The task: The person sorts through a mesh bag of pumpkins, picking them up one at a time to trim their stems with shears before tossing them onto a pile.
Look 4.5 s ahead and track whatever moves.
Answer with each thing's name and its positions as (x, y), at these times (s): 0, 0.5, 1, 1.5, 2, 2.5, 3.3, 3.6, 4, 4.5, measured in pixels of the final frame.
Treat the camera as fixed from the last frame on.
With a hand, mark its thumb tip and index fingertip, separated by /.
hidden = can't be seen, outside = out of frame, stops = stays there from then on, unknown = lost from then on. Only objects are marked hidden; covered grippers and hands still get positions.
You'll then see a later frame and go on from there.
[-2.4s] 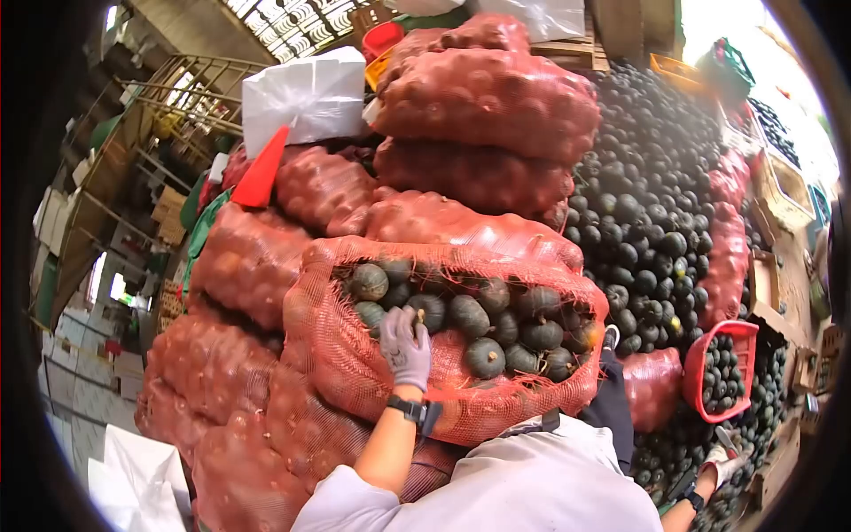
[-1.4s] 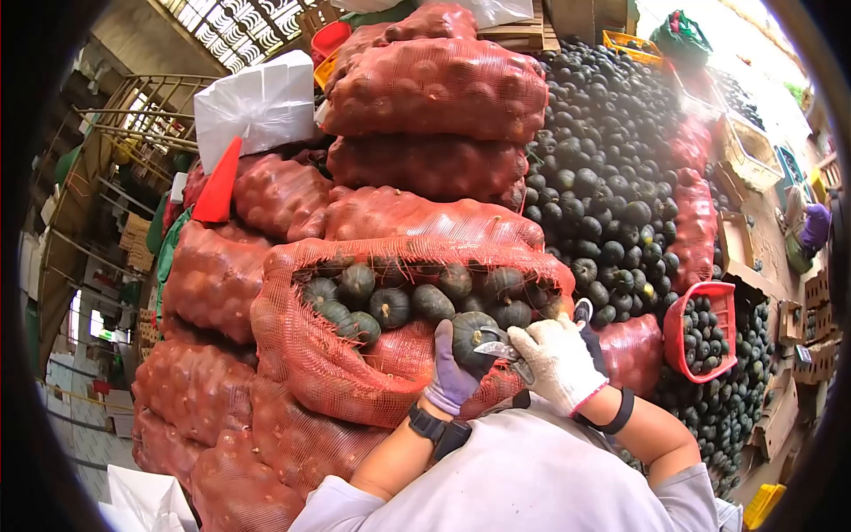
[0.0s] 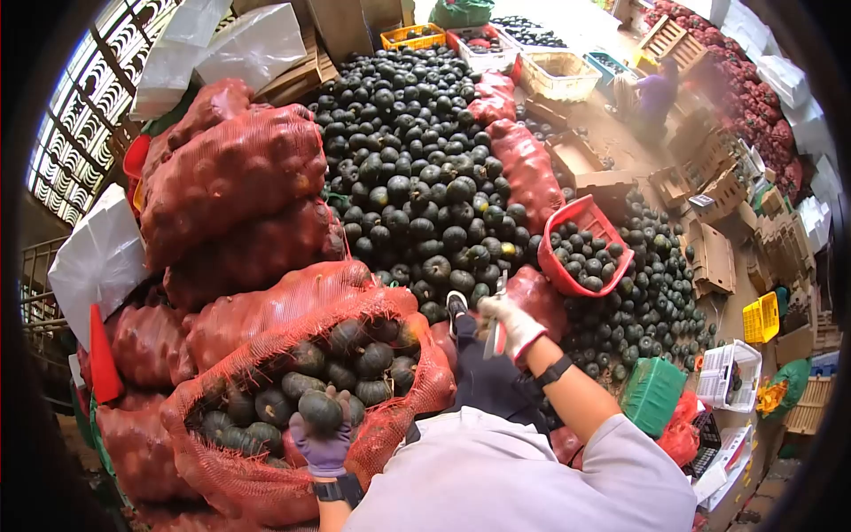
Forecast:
metal pruning shears: (496, 319) (420, 366) (399, 387) (518, 312) (487, 341) (486, 355) (496, 342) (424, 361) (372, 406) (401, 397)
dark green pumpkin: (320, 412) (361, 385) (366, 383) (521, 284) hidden hidden hidden hidden hidden hidden
green pumpkin with pale patch: hidden hidden hidden hidden hidden hidden (263, 432) (297, 423) (335, 412) (353, 413)
left hand: (287, 413)/(313, 390) (326, 378)/(354, 363) (382, 390)/(356, 368) (339, 354)/(332, 335) (272, 449)/(222, 440) (256, 450)/(245, 421) (277, 434)/(241, 425) (276, 432)/(285, 399) (294, 414)/(316, 385) (313, 401)/(341, 383)
right hand: (483, 303)/(487, 306) (430, 385)/(424, 359) (412, 401)/(406, 386) (533, 273)/(521, 279) (486, 307)/(484, 316) (477, 327)/(479, 328) (488, 317)/(491, 321) (405, 375)/(404, 349) (397, 406)/(374, 390) (394, 426)/(395, 395)

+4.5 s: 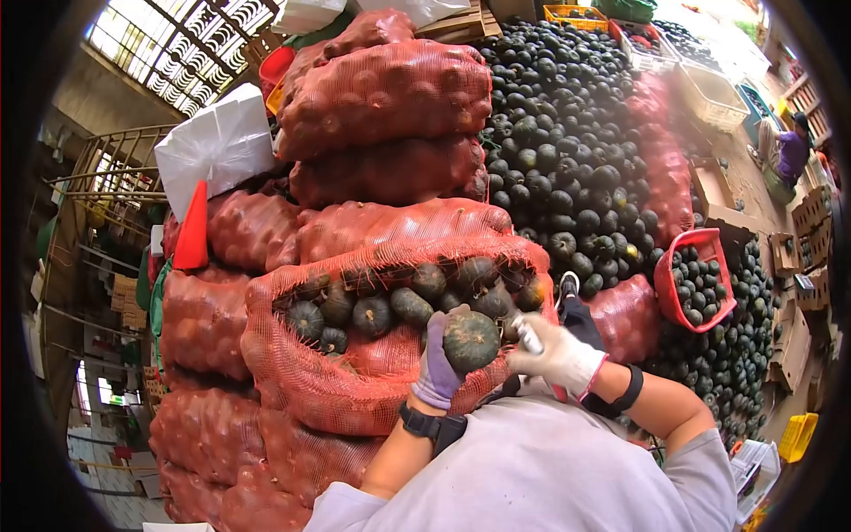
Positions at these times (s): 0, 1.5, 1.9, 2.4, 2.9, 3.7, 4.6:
metal pruning shears: (529, 338) (609, 323) (632, 344) (628, 338) (618, 333) (619, 335) (571, 314)
large green pumpkin: hidden hidden hidden (284, 355) (327, 345) hidden hidden
large green pumpkin: hidden hidden (351, 342) (351, 342) (351, 342) (349, 339) (417, 338)
left hand: (436, 316)/(469, 308) (290, 357)/(283, 352) (269, 364)/(277, 362) (269, 343)/(270, 354) (312, 350)/(321, 343) (368, 326)/(326, 330) (375, 331)/(425, 304)
right hand: (513, 363)/(521, 335) (617, 299)/(609, 306) (643, 312)/(639, 323) (631, 309)/(629, 317) (623, 305)/(623, 319) (623, 307)/(622, 316) (554, 330)/(557, 301)

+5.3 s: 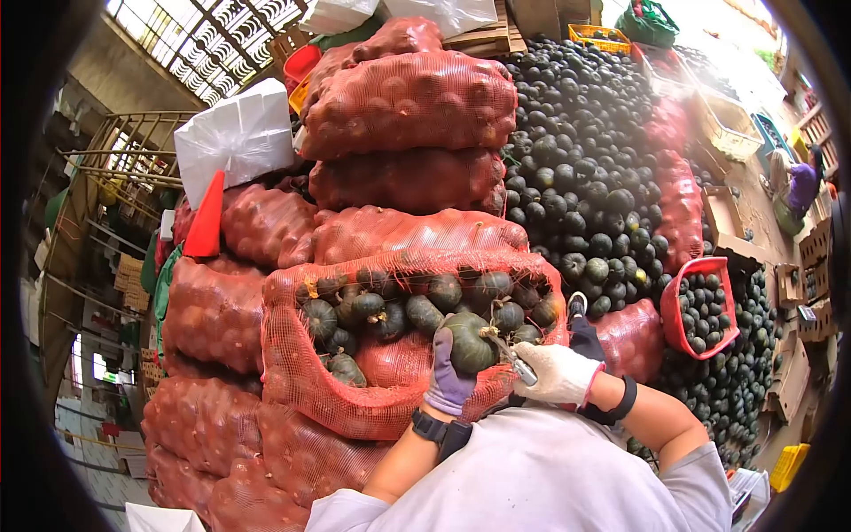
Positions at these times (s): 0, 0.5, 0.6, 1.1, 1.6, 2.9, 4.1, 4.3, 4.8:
metal pruning shears: (515, 359) (513, 349) (540, 362) (508, 357) (598, 366) (525, 342) (552, 318) (619, 342) (631, 325)
large green pumpkin: (467, 342) (465, 343) (448, 342) (475, 353) (570, 349) hidden hidden hidden hidden
dark green pumpkin: hidden hidden hidden hidden hidden (456, 342) (518, 328) (605, 316) hidden
left hand: (439, 335)/(460, 317) (422, 332)/(461, 317) (406, 335)/(445, 319) (441, 329)/(487, 329) (500, 321)/(498, 300) (423, 330)/(459, 323) (511, 324)/(510, 309) (515, 315)/(512, 297) (372, 329)/(362, 317)
right hand: (520, 384)/(521, 368) (530, 365)/(527, 343) (548, 369)/(542, 355) (529, 374)/(520, 354) (592, 344)/(576, 324) (504, 355)/(508, 328) (534, 343)/(543, 314) (612, 319)/(603, 310) (648, 298)/(640, 306)

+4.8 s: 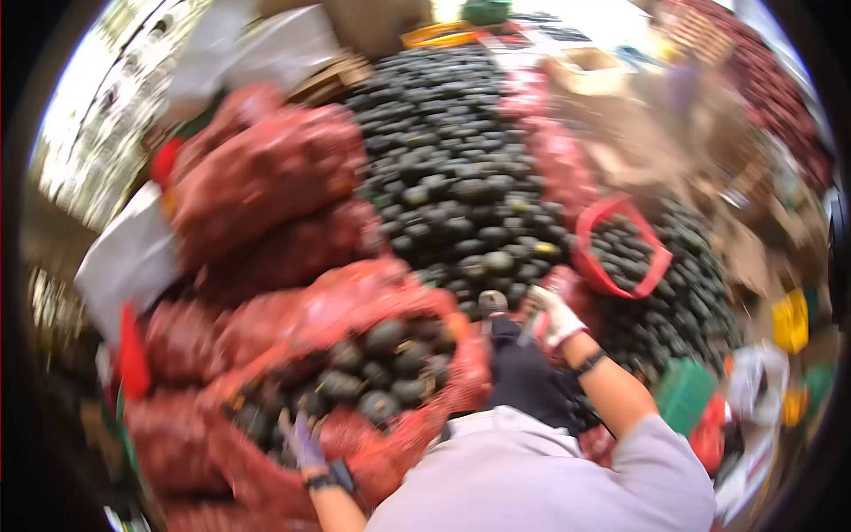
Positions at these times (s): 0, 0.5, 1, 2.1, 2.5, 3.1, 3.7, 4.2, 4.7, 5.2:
metal pruning shears: (531, 321) (506, 352) (506, 353) (406, 368) (504, 349) (449, 345) (375, 411) (380, 405) (361, 401) (337, 395)
dark green pumpkin: hidden (252, 423) (252, 423) (402, 379) (480, 342) hidden hidden hidden hidden hidden
dark green pumpkin: hidden hidden hidden hidden hidden hidden (251, 418) (254, 419) (306, 413) hidden
left hand: (296, 417)/(285, 409) (248, 436)/(248, 442) (227, 403)/(231, 409) (352, 370)/(399, 369) (425, 349)/(440, 356) (263, 414)/(274, 405) (259, 410)/(267, 408) (255, 410)/(254, 418) (313, 417)/(289, 402) (230, 408)/(233, 405)
right hand: (537, 287)/(533, 298) (489, 337)/(495, 331) (490, 337)/(497, 331) (405, 380)/(398, 366) (498, 328)/(483, 320) (441, 359)/(440, 340) (402, 419)/(378, 400) (392, 411)/(383, 393) (340, 404)/(337, 383) (366, 252)/(358, 249)

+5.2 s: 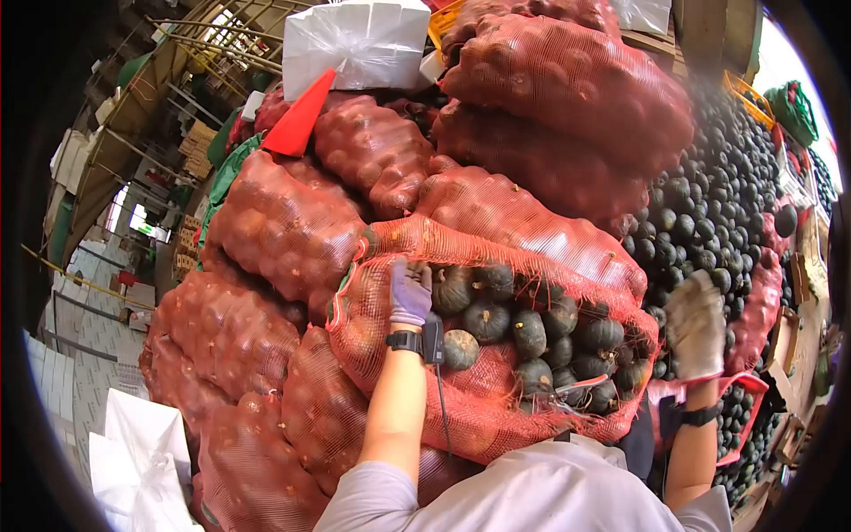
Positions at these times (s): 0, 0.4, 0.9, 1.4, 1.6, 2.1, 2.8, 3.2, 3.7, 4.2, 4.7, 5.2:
metal pruning shears: (574, 388) (574, 388) (574, 388) (574, 388) (574, 388) hidden hidden hidden hidden hidden (591, 396) (644, 394)
open red mesh bag: (492, 335) (485, 343) (490, 342) (495, 345) (495, 345) (495, 345) (495, 345) (495, 345) (495, 345) (495, 345) (497, 357) (502, 349)
rotten pumpkin: hidden (453, 343) (501, 350) (488, 382) (487, 382) (537, 411) (695, 478) hidden hidden hidden hidden hidden
left hand: (400, 259)/(406, 260) (360, 301)/(371, 290) (406, 304)/(421, 303) (438, 370)/(449, 367) (446, 373)/(467, 379) (507, 401)/(535, 398) (638, 443)/(659, 426) (708, 445)/(713, 419) (574, 354)/(577, 333) (490, 411)/(481, 391) (517, 456)/(507, 449) (625, 438)/(613, 430)
right hand: (711, 298)/(697, 280) (490, 342)/(484, 317) (515, 310)/(514, 296) (519, 363)/(517, 353) (499, 375)/(503, 354) (541, 384)/(527, 374) (707, 481)/(704, 462) unknown

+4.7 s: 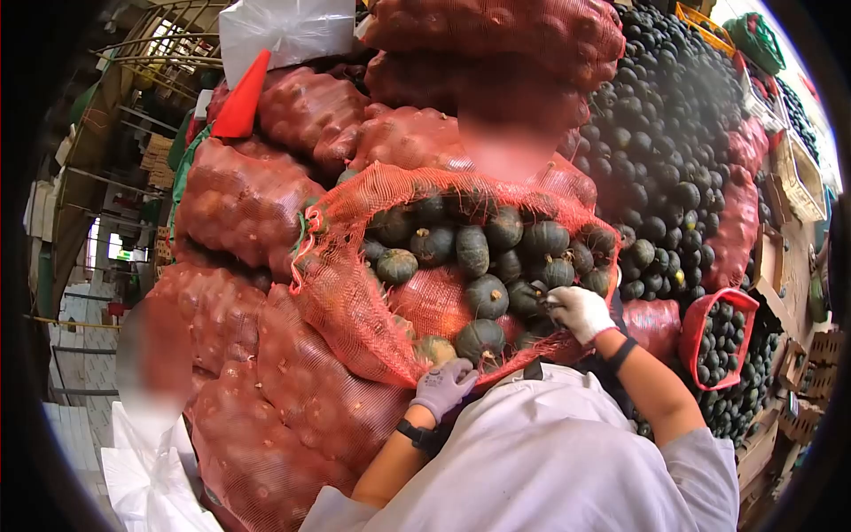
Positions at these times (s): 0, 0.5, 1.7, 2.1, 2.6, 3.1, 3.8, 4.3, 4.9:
metal pruning shears: (545, 298) (597, 282) (580, 324) (504, 335) (592, 293) (708, 366) (659, 325) (675, 329) (665, 330)
dark green pumpkin: (480, 342) (480, 342) (467, 301) (463, 321) (522, 307) (731, 363) hidden hidden hidden
dark green pumpkin: (487, 297) (487, 297) (487, 297) (487, 297) (491, 298) (494, 299) (485, 316) hidden hidden
dark green pumpkin: (472, 250) (472, 250) (472, 250) (472, 250) (472, 250) (472, 250) (472, 250) (469, 249) (482, 296)
left hand: (478, 373)/(469, 368) (588, 337)/(575, 331) (424, 290)/(472, 269) (437, 309)/(464, 300) (499, 277)/(531, 273) (492, 310)/(477, 287) (474, 319)/(474, 300) (517, 246)/(475, 218) (470, 279)/(487, 264)
right hand: (553, 313)/(556, 304) (572, 287)/(597, 259) (566, 335)/(572, 298) (527, 339)/(518, 313) (566, 309)/(560, 312) (731, 366)/(720, 358) (671, 302)/(664, 306) (690, 307)/(681, 311) (678, 305)/(671, 315)

